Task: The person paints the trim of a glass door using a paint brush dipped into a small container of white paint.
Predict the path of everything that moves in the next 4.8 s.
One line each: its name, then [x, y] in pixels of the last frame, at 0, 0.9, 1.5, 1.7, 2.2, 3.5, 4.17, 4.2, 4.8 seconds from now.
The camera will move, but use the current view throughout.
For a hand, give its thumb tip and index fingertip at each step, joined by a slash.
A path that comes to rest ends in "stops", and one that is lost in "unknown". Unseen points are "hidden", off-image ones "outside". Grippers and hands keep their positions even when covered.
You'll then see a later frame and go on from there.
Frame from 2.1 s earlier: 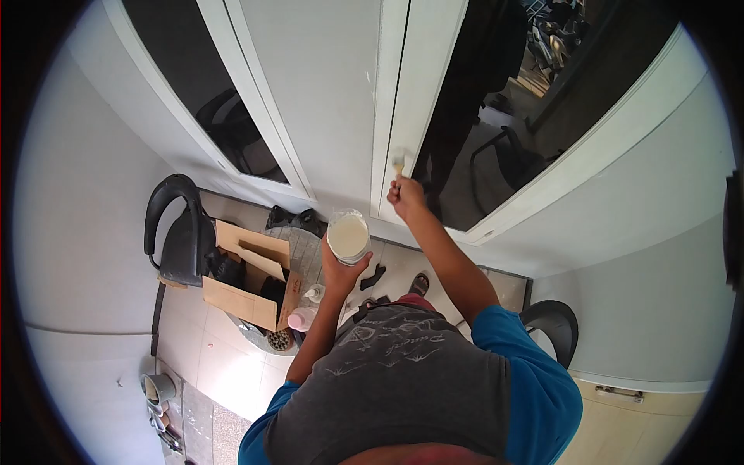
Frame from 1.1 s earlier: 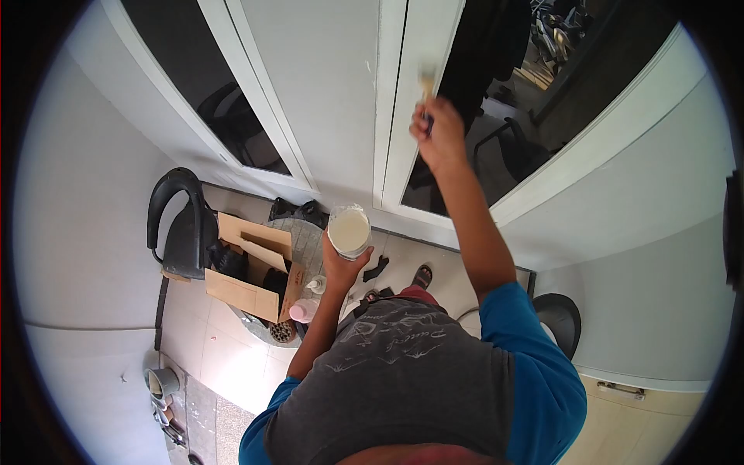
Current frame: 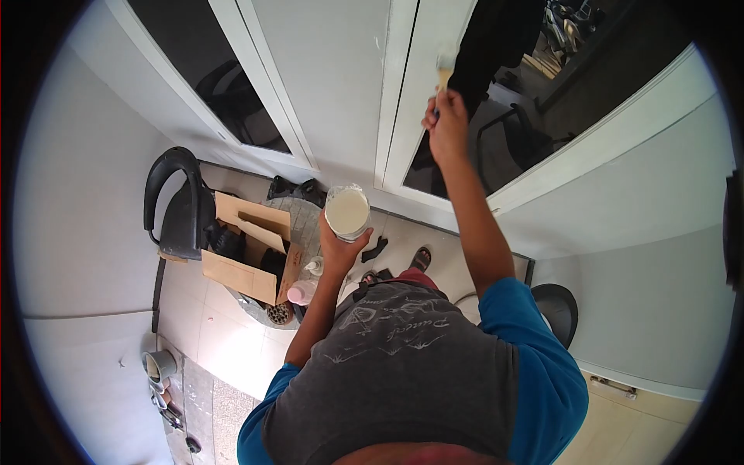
small clear container of white paint: [348, 212] [348, 212] [380, 214] [410, 218] [508, 262] [583, 323] [581, 323] [581, 323] [576, 317]
paint brush with blue-tipped wooden handle: [443, 80] [421, 103] [419, 183] [446, 178] [570, 246] [629, 347] [608, 337] [607, 337] [613, 342]
right hand: [441, 91]/[436, 93] [418, 110]/[416, 116] [417, 190]/[419, 195] [446, 192]/[443, 196] [570, 262]/[572, 256] [628, 351]/[632, 343] [604, 342]/[612, 331] [604, 342]/[611, 331] [613, 343]/[620, 335]

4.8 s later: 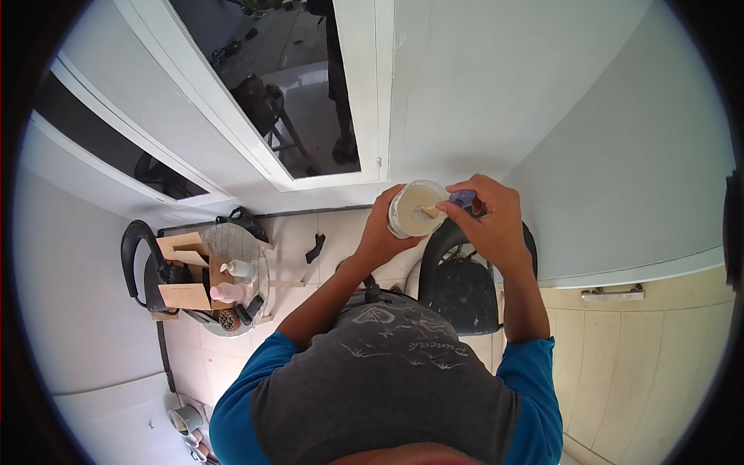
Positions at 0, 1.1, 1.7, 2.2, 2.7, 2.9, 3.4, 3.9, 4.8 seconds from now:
small clear container of white paint: [416, 209] [370, 148] [332, 121] [323, 122] [334, 133] stops
paint brush with blue-tipped wooden handle: [439, 208] [417, 104] [355, 48] outside outside [361, 18] outside [363, 57] outside
left hand: [423, 238]/[403, 187] [383, 174]/[358, 137] [344, 141]/[324, 112] [339, 139]/[315, 114] [353, 149]/[325, 125] [357, 156]/[327, 133] stops
right hand: [440, 209]/[452, 195] [445, 96]/[431, 102] [355, 64]/[350, 53] [359, 1]/outside outside [363, 37]/[359, 28] outside [361, 66]/[363, 60] outside

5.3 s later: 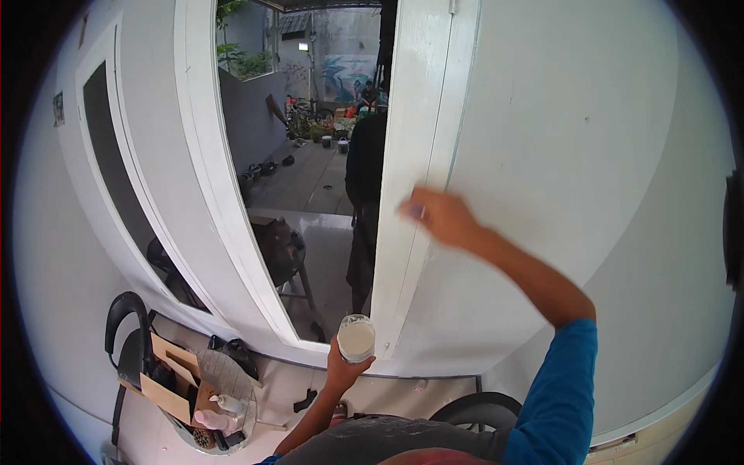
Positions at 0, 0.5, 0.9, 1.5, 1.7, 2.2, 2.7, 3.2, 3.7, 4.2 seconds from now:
small clear container of white paint: [357, 338] [365, 336] [383, 337] [393, 346] [392, 347] [392, 343] [391, 338] stops
paint brush with blue-tipped wooden handle: [412, 207] [410, 169] [433, 291] [406, 339] [402, 340] [408, 332] [408, 328] [399, 338] stops
left hand: [374, 359]/[347, 332] [381, 356]/[353, 328] [394, 360]/[369, 320] [406, 371]/[383, 323] [407, 371]/[382, 323] [404, 369]/[378, 324] stops
right hand: [405, 217]/[407, 210] [412, 190]/[407, 177] [448, 281]/[445, 275] [407, 348]/[402, 336] [403, 350]/[402, 335] [406, 337]/[411, 324] [406, 333]/[413, 322] [396, 341]/[403, 331] stops

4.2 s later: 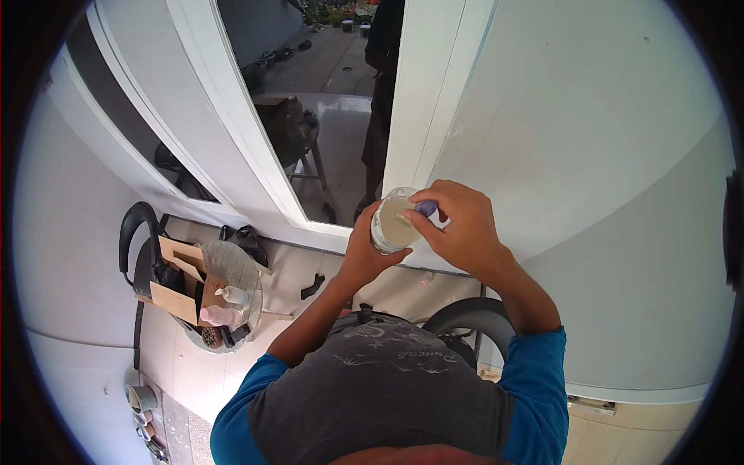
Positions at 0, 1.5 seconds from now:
small clear container of white paint: [395, 221] [383, 195]
paint brush with blue-tipped wooden handle: [413, 214] [455, 128]
left hand: [408, 253]/[383, 202] [401, 231]/[377, 188]
right hand: [410, 215]/[416, 205] [484, 115]/[473, 123]

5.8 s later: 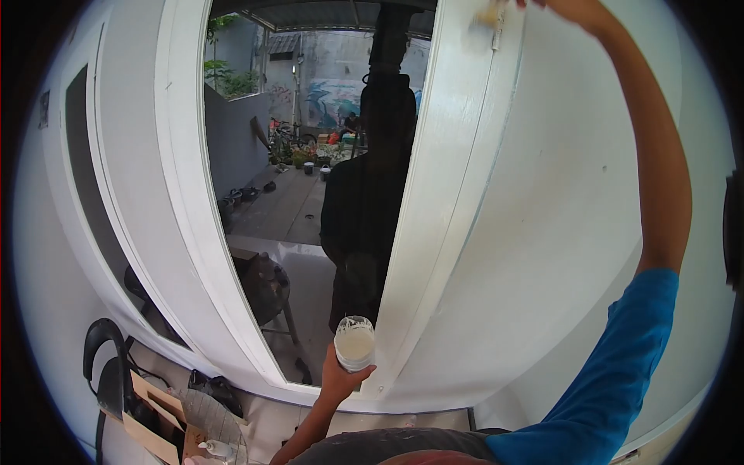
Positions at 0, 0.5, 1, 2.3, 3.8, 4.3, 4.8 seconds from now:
small clear container of white paint: [355, 343] [355, 344] [361, 343] [368, 348] [410, 373] stops
paint brush with blue-tipped wooden handle: [498, 9] [481, 59] hidden hidden [430, 367] [425, 369] [445, 360]
left hand: [374, 368]/[346, 340] [374, 368]/[347, 340] [380, 367]/[354, 339] [387, 371]/[360, 343] [424, 391]/[403, 353] [421, 392]/[400, 355] [416, 393]/[392, 359]
right hand: outside [483, 62]/[482, 55] outside outside [431, 375]/[430, 363] [424, 376]/[425, 364] [441, 362]/[445, 354]

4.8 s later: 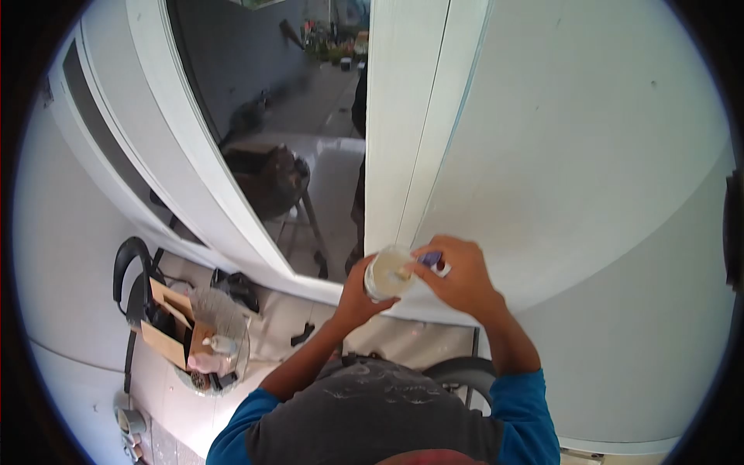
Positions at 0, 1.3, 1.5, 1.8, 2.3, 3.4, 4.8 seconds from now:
small clear container of white paint: [388, 274] [384, 256] [379, 254] [374, 244] [358, 232] [360, 236] [369, 241]
paint brush with blue-tipped wooden handle: [415, 267] [431, 233] [431, 229] [439, 181] [401, 208] hidden hidden
left hand: [396, 301]/[374, 256] [398, 288]/[372, 240] [392, 289]/[367, 241] [388, 280]/[365, 233] [376, 268]/[352, 224] [375, 272]/[356, 231] [385, 276]/[364, 237]
right hand: [409, 269]/[419, 260] [462, 210]/[456, 216] [461, 211]/[456, 218] [479, 157]/[471, 170] [424, 182]/[428, 190] unknown

